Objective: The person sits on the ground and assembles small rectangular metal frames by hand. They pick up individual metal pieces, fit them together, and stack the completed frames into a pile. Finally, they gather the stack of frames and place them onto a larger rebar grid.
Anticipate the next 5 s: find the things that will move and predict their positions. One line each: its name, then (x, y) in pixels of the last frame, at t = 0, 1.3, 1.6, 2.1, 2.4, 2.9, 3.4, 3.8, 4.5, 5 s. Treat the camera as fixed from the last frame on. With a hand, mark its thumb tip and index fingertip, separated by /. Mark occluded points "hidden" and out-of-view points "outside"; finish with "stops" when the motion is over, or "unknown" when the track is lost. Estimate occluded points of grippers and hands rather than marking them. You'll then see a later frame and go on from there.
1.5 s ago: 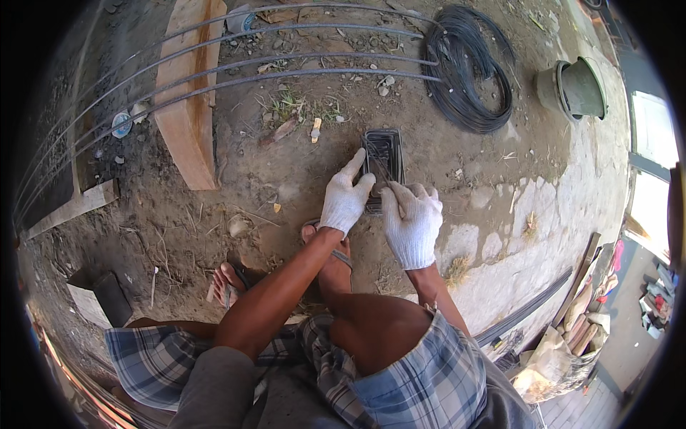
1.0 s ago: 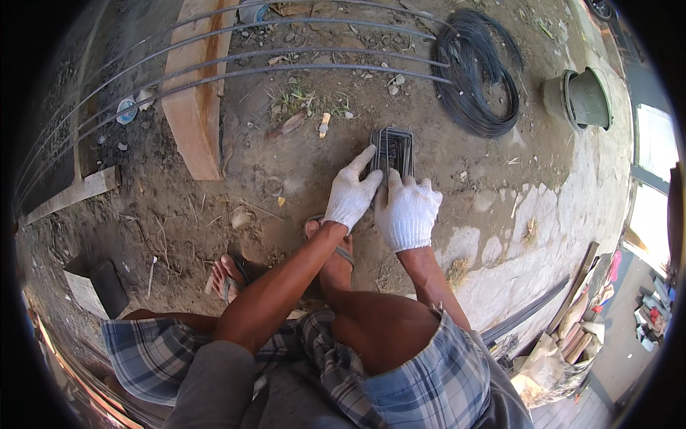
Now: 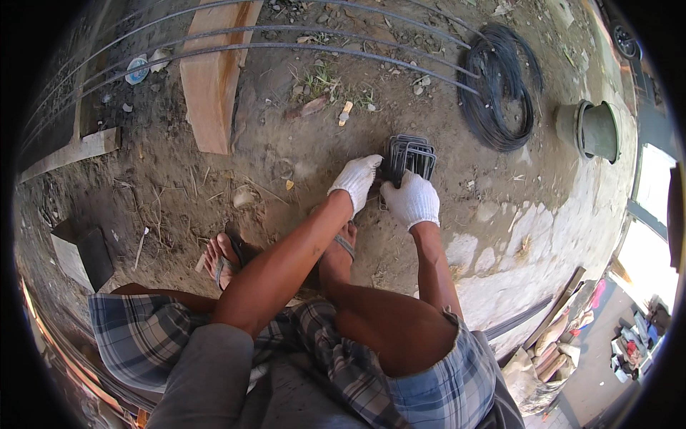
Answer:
stack of rectangular metal frames: (409, 160) (414, 175) (414, 179) (407, 180) (402, 178) (393, 176) (392, 174) (385, 173) (383, 175) (374, 158)
left hand: (377, 157)/(382, 165) (412, 180)/(397, 173) (406, 180)/(398, 183) (404, 182)/(391, 178) (393, 175)/(380, 179) (386, 174)/(372, 182) (379, 157)/(369, 168) (374, 180)/(365, 179) (390, 167)/(392, 173) (385, 150)/(388, 152)
right hand: (386, 184)/(399, 186) (408, 192)/(406, 187) (404, 199)/(401, 191) (399, 195)/(395, 186) (393, 194)/(388, 185) (379, 188)/(379, 191) (375, 191)/(379, 191) (374, 190)/(380, 187) (393, 177)/(395, 186) (377, 168)/(385, 165)

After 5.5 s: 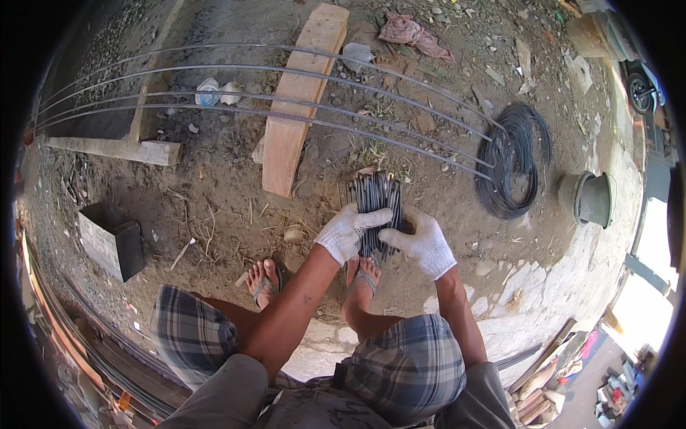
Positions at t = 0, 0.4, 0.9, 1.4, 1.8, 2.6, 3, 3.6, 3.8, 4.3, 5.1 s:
stack of rectangular metal frames: (375, 206) (297, 312) hidden hidden hidden hidden hidden hidden hidden hidden hidden
left hand: (388, 214)/(394, 207) (320, 315)/(331, 287) unknown
right hand: (386, 230)/(390, 217) (331, 375)/(371, 335) unknown

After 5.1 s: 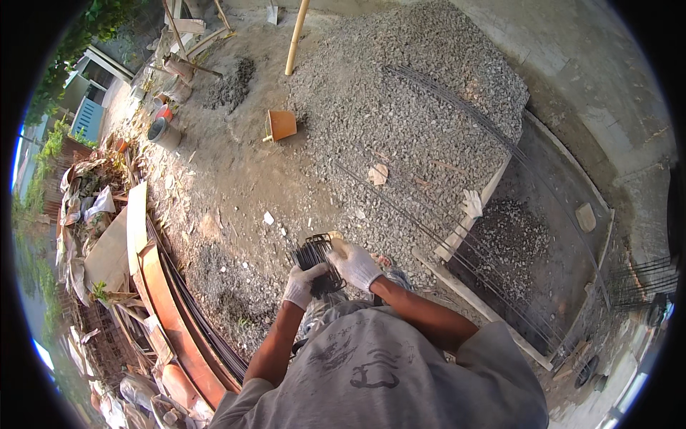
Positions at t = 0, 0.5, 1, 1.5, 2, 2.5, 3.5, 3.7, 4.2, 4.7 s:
stack of rectangular metal frames: (318, 261) (299, 170) (317, 159) (330, 158) (335, 154) (346, 165) stops
pair of long steel rebar rods: (445, 204) (445, 204) (412, 197) (403, 197) (400, 195) (400, 200) (393, 188) stops
left hand: (326, 264)/(326, 257) (304, 177)/(305, 175) (323, 162)/(322, 164) (334, 163)/(332, 164) (339, 159)/(338, 161) (349, 171)/(345, 171) (350, 168)/(348, 172) (351, 165)/(348, 172) (347, 161)/(341, 167) (345, 161)/(342, 165)
right hand: (333, 251)/(337, 246) (406, 203)/(410, 206) (382, 167)/(392, 164) (375, 175)/(379, 178) (372, 176)/(375, 181) (368, 181)/(371, 186) (341, 168)/(345, 175) (342, 167)/(343, 172) (340, 165)/(340, 168) (342, 164)/(342, 165)

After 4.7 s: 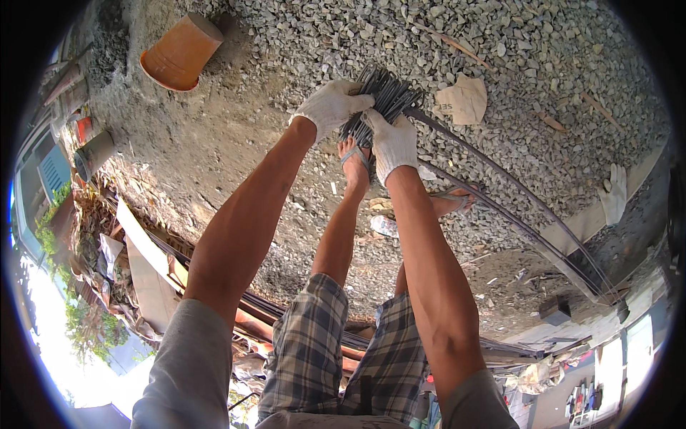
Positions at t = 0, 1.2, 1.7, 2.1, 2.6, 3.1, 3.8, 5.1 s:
stack of rectangular metal frames: (379, 104) (438, 136) (474, 157) (497, 177) (527, 200) (550, 226) (525, 193) (527, 206)
pair of long steel rebar rods: (485, 201) (485, 201) (485, 201) (485, 201) (485, 201) (485, 201) (485, 201) (534, 231)
left hand: (372, 103)/(366, 101) (411, 131)/(402, 131) (457, 159)/(446, 158) (483, 179)/(469, 175) (516, 203)/(504, 198) (543, 234)/(538, 227) (515, 199)/(513, 190) (427, 155)/(438, 158)
right hand: (367, 111)/(367, 108) (431, 149)/(429, 150) (468, 172)/(464, 171) (486, 186)/(483, 184) (516, 209)/(512, 203) (540, 231)/(537, 225) (510, 200)/(508, 195) (537, 235)/(533, 228)

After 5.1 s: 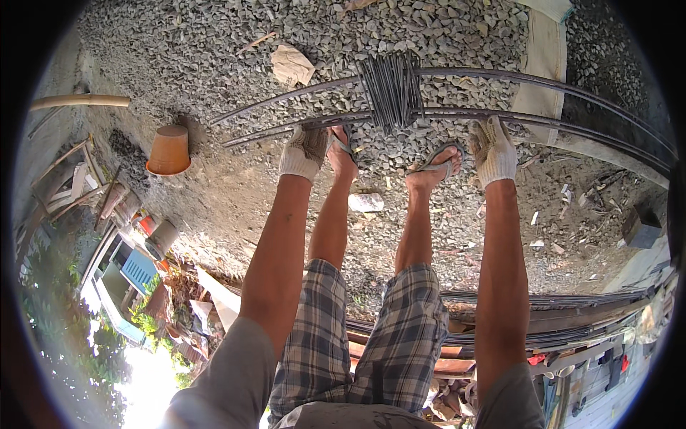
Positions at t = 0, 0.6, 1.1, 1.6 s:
pair of long steel rebar rods: (477, 114) (489, 118) (512, 122) (512, 120)
right hand: (494, 117)/(492, 114) (489, 124)/(482, 124) (410, 91)/(428, 87) (420, 102)/(431, 104)

